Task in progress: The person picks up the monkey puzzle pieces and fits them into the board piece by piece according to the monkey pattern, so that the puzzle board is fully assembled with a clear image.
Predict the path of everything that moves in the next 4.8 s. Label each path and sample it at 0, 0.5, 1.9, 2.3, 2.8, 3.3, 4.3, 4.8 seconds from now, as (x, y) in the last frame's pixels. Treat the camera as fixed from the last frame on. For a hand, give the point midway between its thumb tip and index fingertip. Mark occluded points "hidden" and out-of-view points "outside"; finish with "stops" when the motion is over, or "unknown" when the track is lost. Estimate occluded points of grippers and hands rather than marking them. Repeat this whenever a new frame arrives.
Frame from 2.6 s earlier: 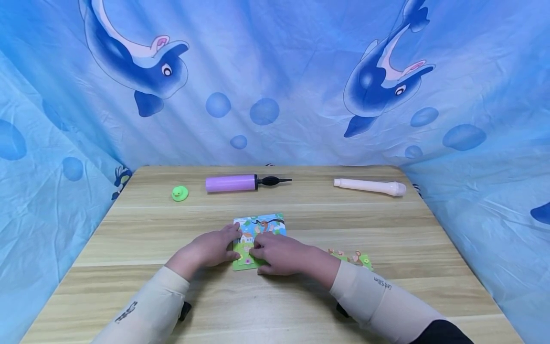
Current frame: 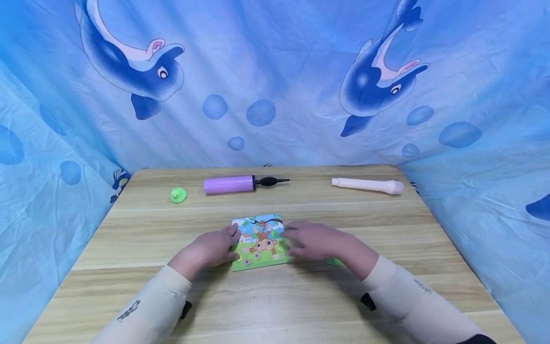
monkey face puzzle piece: (335, 255) (334, 256) (283, 251) (265, 252) (261, 252) stops
right hand: (279, 247) (331, 261) (279, 256) (263, 257) (255, 257) (254, 264) (260, 269) (308, 245)

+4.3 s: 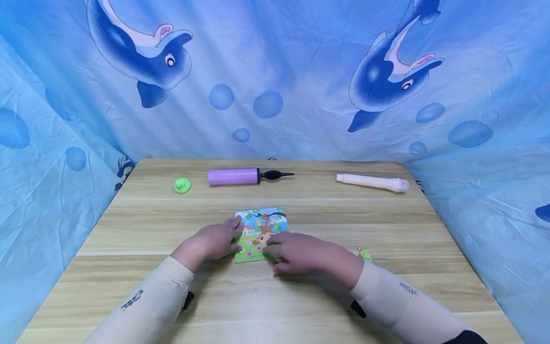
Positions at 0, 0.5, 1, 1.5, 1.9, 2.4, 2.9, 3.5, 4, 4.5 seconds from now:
green corner puzzle piece with monkey arm: (363, 254) (364, 254) (365, 254) (354, 257) (339, 260) (306, 252) (281, 244) (281, 246) (281, 246) hidden
right hand: (263, 263) (312, 240) (359, 262) (349, 265) (334, 266) (302, 255) (276, 246) (276, 262) (274, 262) (252, 264)

